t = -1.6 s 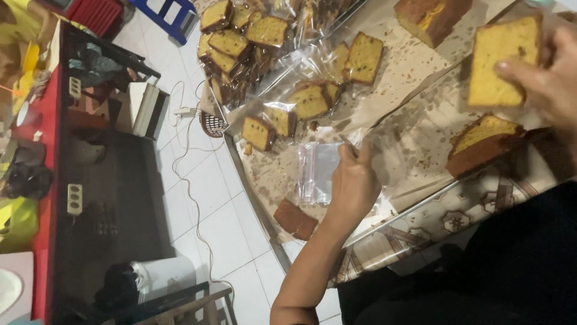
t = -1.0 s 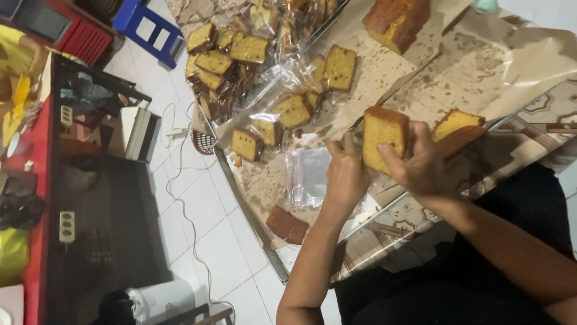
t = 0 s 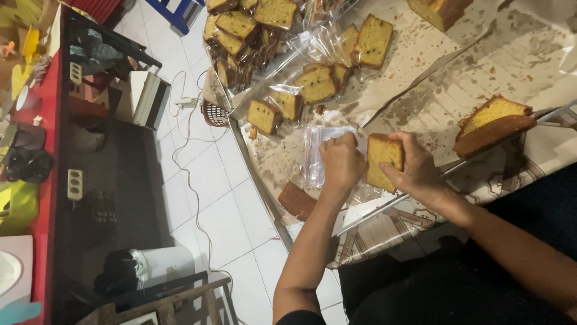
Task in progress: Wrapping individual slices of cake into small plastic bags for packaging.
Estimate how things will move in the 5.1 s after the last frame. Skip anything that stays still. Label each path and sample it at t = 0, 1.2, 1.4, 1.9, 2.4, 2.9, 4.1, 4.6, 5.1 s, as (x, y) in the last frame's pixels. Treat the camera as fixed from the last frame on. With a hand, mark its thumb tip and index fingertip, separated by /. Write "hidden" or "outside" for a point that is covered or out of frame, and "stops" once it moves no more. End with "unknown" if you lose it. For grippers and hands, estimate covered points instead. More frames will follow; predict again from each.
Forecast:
yellow cake slice: (384, 162) (366, 178) (366, 180) (363, 183) (353, 181) (391, 181) (516, 268) (542, 273) (548, 280)
small clear plastic bag: (347, 167) (337, 184) (337, 187) (333, 192) (330, 197) (364, 202) (518, 283) (541, 276) (550, 277)
left hand: (355, 155)/(356, 147) (347, 153)/(349, 160) (346, 159)/(348, 164) (341, 162)/(345, 165) (345, 153)/(346, 152) (358, 145)/(367, 155) (480, 233)/(482, 237) (504, 231)/(515, 245) (517, 258)/(524, 251)
right hand: (381, 167)/(390, 137) (367, 181)/(359, 156) (365, 183)/(357, 158) (362, 182)/(350, 164) (351, 174)/(345, 151) (382, 179)/(373, 145) (560, 272)/(546, 265) outside outside

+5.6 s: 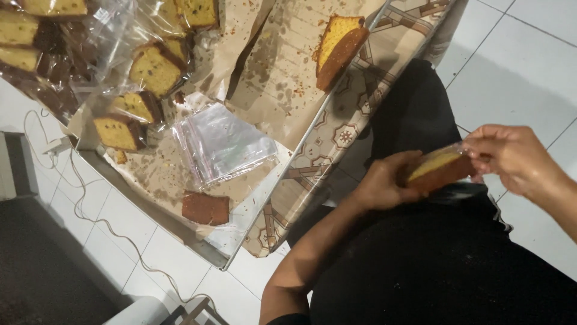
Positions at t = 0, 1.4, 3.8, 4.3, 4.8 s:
yellow cake slice: (438, 169) (438, 171) (90, 137) (124, 159) (124, 159)
small clear plastic bag: (444, 173) (442, 177) (90, 137) (124, 159) (124, 159)
left hand: (423, 194)/(422, 153) (398, 151)/(399, 159) (13, 138)/(27, 144) (259, 142)/(235, 131) (255, 128)/(241, 133)
right hand: (465, 144)/(464, 150) (469, 142)/(468, 153) (349, 88)/(348, 78) (286, 135)/(277, 128) (296, 138)/(290, 132)

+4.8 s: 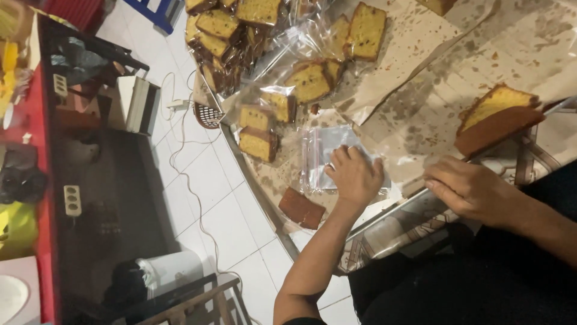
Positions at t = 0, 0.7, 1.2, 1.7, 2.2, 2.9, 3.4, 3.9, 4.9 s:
stack of clear plastic bags: (335, 158) (351, 162) (353, 162) (357, 149) (378, 129) (379, 120) (374, 124) (356, 149) (360, 158)
small clear plastic bag: hidden hidden hidden hidden hidden hidden hidden (320, 162) (370, 130)
left hand: (378, 159)/(361, 158) (322, 151)/(319, 153) (333, 157)/(327, 154) (329, 177)/(332, 156) (331, 159)/(320, 150) (367, 165)/(355, 135) (356, 167)/(351, 157) (288, 175)/(291, 180) (352, 132)/(352, 133)
right hand: (429, 186)/(423, 178) (439, 180)/(439, 166) (399, 179)/(404, 126) (380, 150)/(378, 104) (425, 103)/(423, 84) (414, 122)/(408, 114) (417, 122)/(409, 111) (394, 140)/(384, 130) (395, 130)/(402, 131)

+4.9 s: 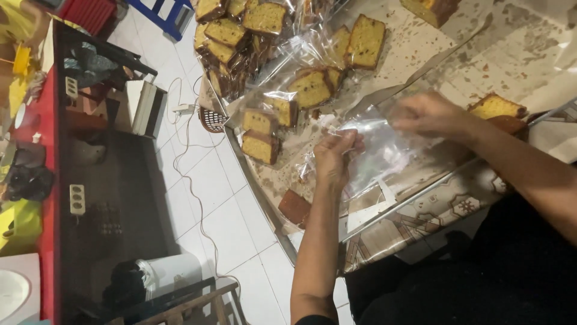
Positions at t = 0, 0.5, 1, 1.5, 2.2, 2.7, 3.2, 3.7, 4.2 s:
small clear plastic bag: (370, 131) (378, 109) (346, 145) (343, 164) (359, 179) (377, 170) (380, 166) (401, 226) (409, 207)
left hand: (352, 132)/(352, 133) (348, 145)/(349, 152) (331, 149)/(331, 159) (325, 189)/(316, 181) (352, 200)/(349, 183) (359, 185)/(367, 193) (366, 186)/(370, 183) (375, 192)/(372, 191) (384, 207)/(391, 197)
right hand: (392, 131)/(399, 132) (430, 82)/(426, 89) (409, 116)/(411, 124) (375, 161)/(374, 167) (395, 189)/(397, 196) (413, 164)/(405, 169) (419, 157)/(401, 160) (406, 170)/(386, 168) (412, 173)/(394, 171)

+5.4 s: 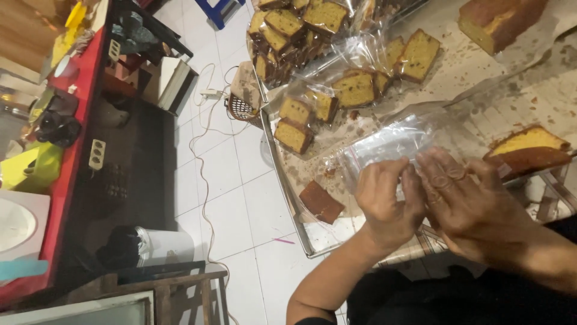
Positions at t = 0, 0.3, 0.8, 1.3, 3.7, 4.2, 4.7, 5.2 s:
small clear plastic bag: (428, 158) (409, 162) (376, 164) (381, 195) (373, 170) (348, 170) (342, 153) (359, 153)
yellow cake slice: hidden hidden hidden hidden hidden hidden (476, 176) (454, 173)
left hand: (408, 170)/(411, 165) (400, 169)/(412, 165) (378, 203)/(341, 173) (377, 180)/(348, 142) (346, 164)/(342, 150) (314, 164)/(316, 149) (299, 150)/(301, 118) (318, 155)/(324, 112)
right hand: (435, 219)/(414, 172) (414, 211)/(404, 175) (403, 199)/(393, 158) (394, 236)/(367, 214) unknown

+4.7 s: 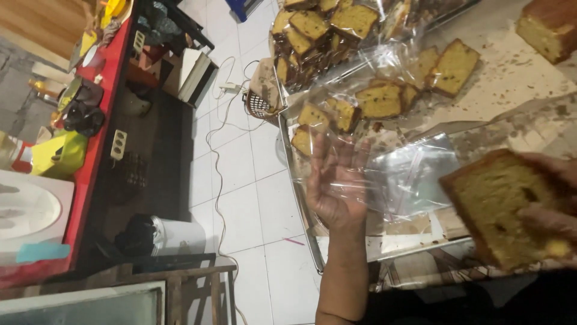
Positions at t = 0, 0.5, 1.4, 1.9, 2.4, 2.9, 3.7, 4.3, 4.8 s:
small clear plastic bag: (361, 176) (380, 182) (386, 175) (400, 204) (407, 210) (451, 253) outside outside outside
yellow cake slice: (505, 209) (481, 208) (461, 198) (433, 187) (440, 191) (492, 230) outside outside outside
left hand: (316, 170)/(320, 135) (336, 182)/(344, 136) (397, 215)/(408, 146) (388, 193)/(410, 171) (416, 225)/(387, 180) (454, 239)/(456, 218) outside outside outside
right hand: (517, 220)/(512, 162) (502, 211)/(496, 162) (478, 202)/(460, 184) (449, 189)/(431, 157) (451, 187)/(433, 169) (513, 230)/(479, 184) outside outside outside

